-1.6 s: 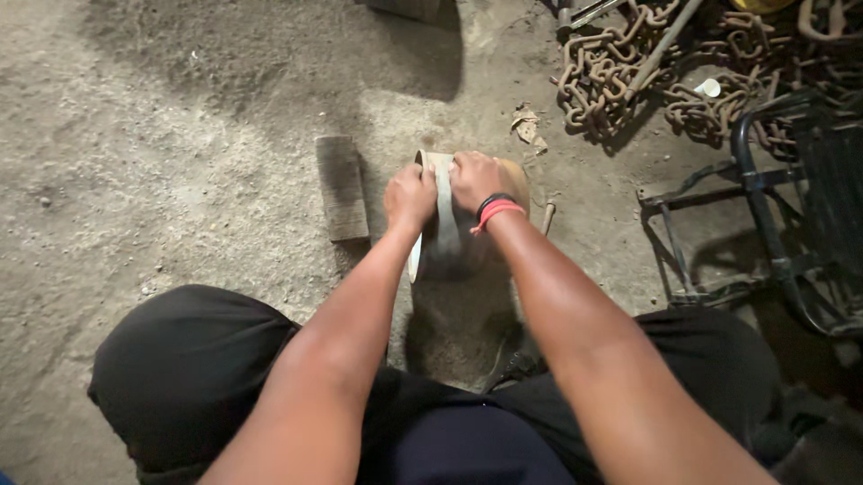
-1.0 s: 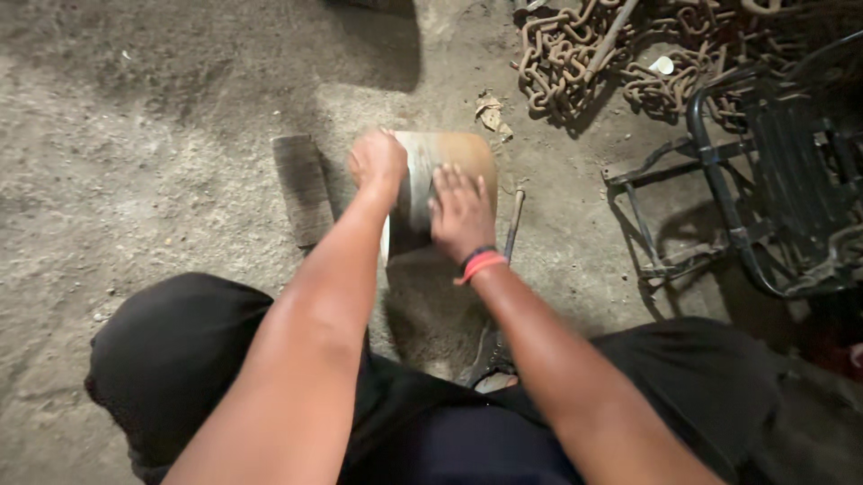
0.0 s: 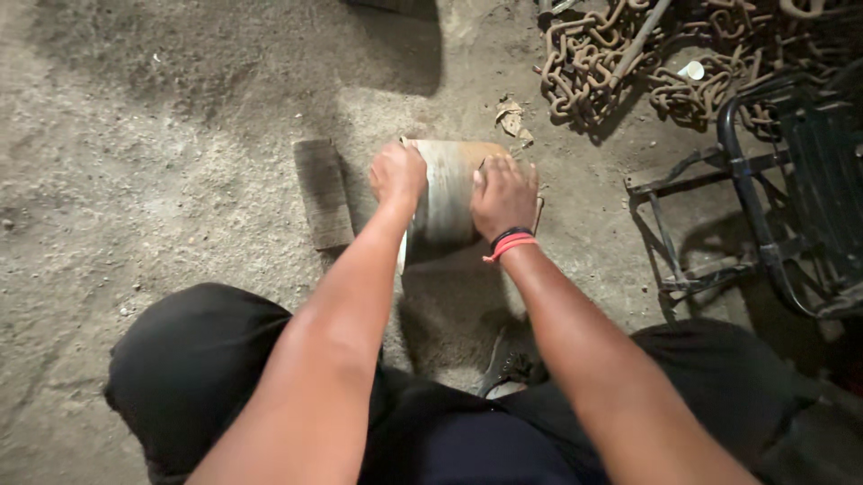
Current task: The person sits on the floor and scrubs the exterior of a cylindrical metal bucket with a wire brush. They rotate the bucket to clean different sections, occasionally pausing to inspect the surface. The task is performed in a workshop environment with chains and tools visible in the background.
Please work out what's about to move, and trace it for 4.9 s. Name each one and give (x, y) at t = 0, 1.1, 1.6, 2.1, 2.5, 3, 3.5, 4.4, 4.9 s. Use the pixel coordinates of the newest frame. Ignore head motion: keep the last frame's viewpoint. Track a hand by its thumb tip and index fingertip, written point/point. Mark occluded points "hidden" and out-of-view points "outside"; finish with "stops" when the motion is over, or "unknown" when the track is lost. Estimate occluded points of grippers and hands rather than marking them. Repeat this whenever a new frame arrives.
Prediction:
right hand: (476, 174)/(488, 158) (482, 193)/(491, 174) (480, 199)/(486, 180) (479, 195)/(487, 178) (437, 207)/(445, 185) (429, 211)/(433, 188) (424, 197)/(430, 177) (434, 179)/(437, 176) (426, 179)/(429, 162)

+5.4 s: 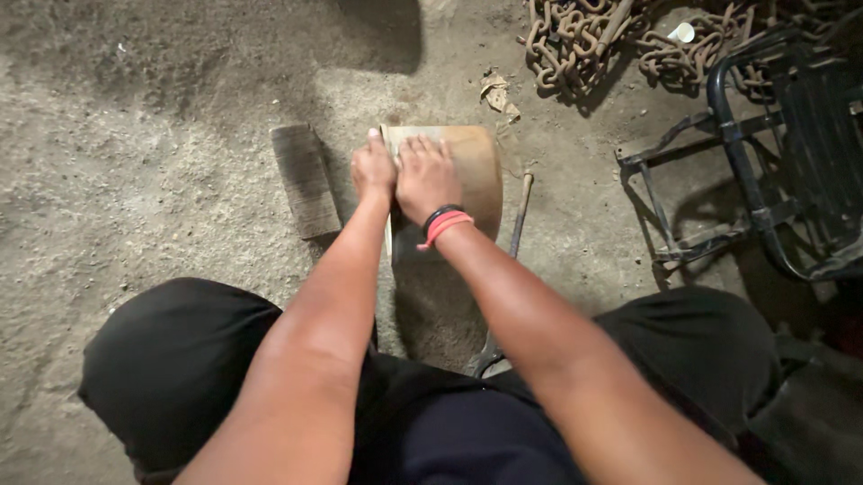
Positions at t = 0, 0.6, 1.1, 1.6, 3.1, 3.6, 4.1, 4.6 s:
left hand: (373, 131)/(380, 151) (374, 137)/(379, 157) (376, 140)/(383, 162) (374, 141)/(381, 161) (373, 154)/(376, 166) stops
right hand: (403, 163)/(409, 151) (410, 156)/(417, 156) (410, 154)/(414, 155) (389, 156)/(393, 151) (390, 149)/(393, 149) (392, 154)/(398, 155) stops

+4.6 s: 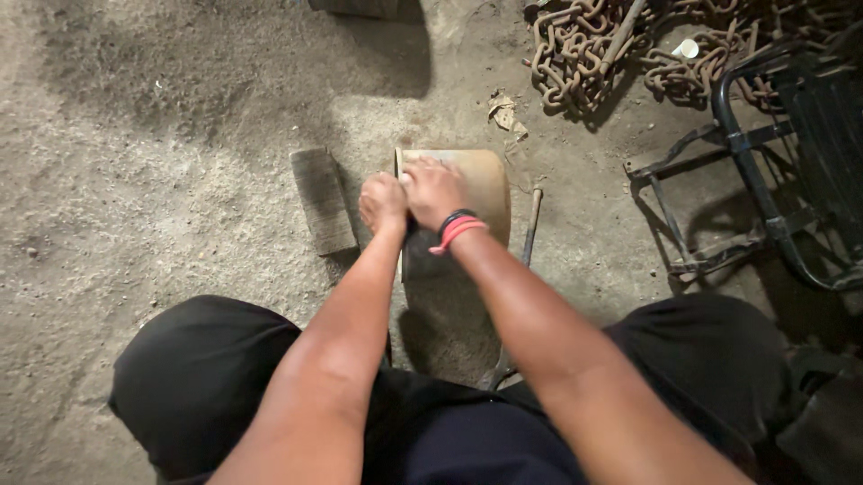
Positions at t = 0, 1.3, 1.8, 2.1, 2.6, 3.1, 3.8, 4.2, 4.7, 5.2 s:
right hand: (404, 176)/(404, 171) (479, 163)/(483, 165) (485, 159)/(488, 162) (418, 179)/(419, 172) (415, 178)/(415, 169) (414, 176)/(412, 171) (465, 167)/(466, 165) (433, 177)/(432, 169) (416, 185)/(417, 171) (413, 182)/(413, 174)

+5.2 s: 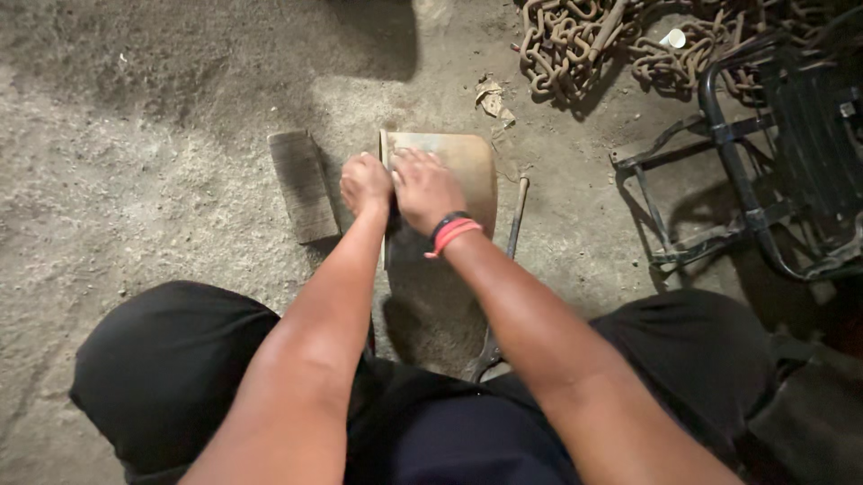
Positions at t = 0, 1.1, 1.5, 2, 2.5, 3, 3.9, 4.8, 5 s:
right hand: (400, 168)/(401, 160) (427, 168)/(425, 158) (396, 169)/(396, 160) (397, 173)/(397, 165) (401, 184)/(401, 168) (400, 187)/(402, 163) (451, 166)/(454, 167) (467, 174)/(473, 160) (462, 172)/(475, 151)

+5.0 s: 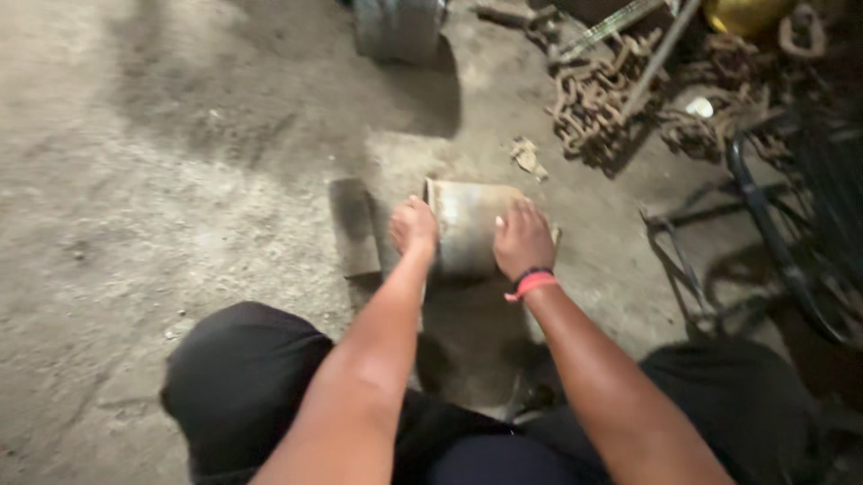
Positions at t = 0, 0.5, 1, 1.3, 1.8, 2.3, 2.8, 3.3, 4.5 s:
rusty cylindrical metal bucket: (476, 232) (473, 213) (468, 216) (467, 227) (467, 228) (468, 224) (464, 220) (461, 223) (463, 230)
left hand: (411, 196)/(414, 212) (413, 175)/(410, 189) (421, 172)/(411, 180) (432, 151)/(419, 152) (439, 59)/(404, 21) unknown
right hand: (498, 221)/(511, 203) (490, 206)/(507, 184) (485, 204)/(503, 185) (483, 210)/(501, 190) (486, 212)/(501, 192) (488, 211)/(505, 192) (480, 210)/(498, 191) (475, 212)/(493, 192) (448, 221)/(448, 204)

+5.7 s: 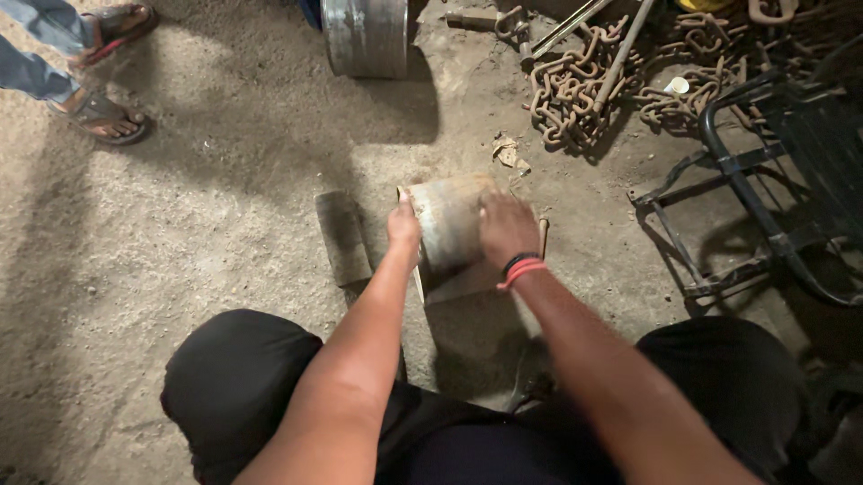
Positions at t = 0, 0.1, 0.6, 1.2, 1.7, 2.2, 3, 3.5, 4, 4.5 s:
rusty cylindrical metal bucket: (460, 237) (458, 237) (459, 234) (471, 220) (457, 230) (482, 239) (473, 235) (472, 228) stops
small abrasive scrubbing pad: hidden hidden hidden hidden hidden hidden (578, 132) (494, 196) (555, 135) (526, 156)
left hand: (404, 195)/(419, 208) (403, 196)/(419, 206) (410, 195)/(420, 219) (470, 205)/(463, 195) (474, 288)/(475, 285) (486, 297)/(481, 295) (431, 207)/(436, 221) (431, 200)/(433, 218) (431, 199)/(432, 220) (438, 200)/(430, 211)
right hand: (481, 213)/(482, 202) (478, 214)/(481, 209) (475, 229)/(475, 207) (539, 218)/(538, 213) (546, 235)/(544, 240) (565, 231)/(559, 235) (572, 147)/(586, 111) (493, 211)/(494, 188) (552, 155)/(563, 129) (530, 172)/(540, 149)

